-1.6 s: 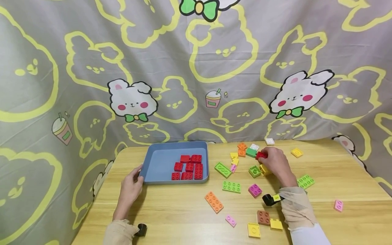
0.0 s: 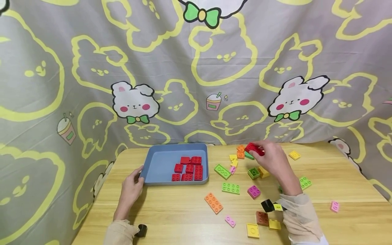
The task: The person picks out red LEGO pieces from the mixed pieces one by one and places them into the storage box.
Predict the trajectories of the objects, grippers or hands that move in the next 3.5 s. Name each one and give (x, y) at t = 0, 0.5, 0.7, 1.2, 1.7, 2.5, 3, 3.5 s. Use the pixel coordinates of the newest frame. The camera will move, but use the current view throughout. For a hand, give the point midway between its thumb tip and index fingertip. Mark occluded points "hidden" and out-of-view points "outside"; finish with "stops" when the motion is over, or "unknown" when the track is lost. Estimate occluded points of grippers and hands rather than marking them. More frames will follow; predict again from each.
red LEGO brick: (254, 150) (239, 154) (228, 153) (198, 157) (173, 164) (161, 169) (158, 173) (159, 176)
right hand: (253, 149) (237, 154) (227, 154) (196, 157) (172, 166) (160, 171) (159, 176) (158, 177)

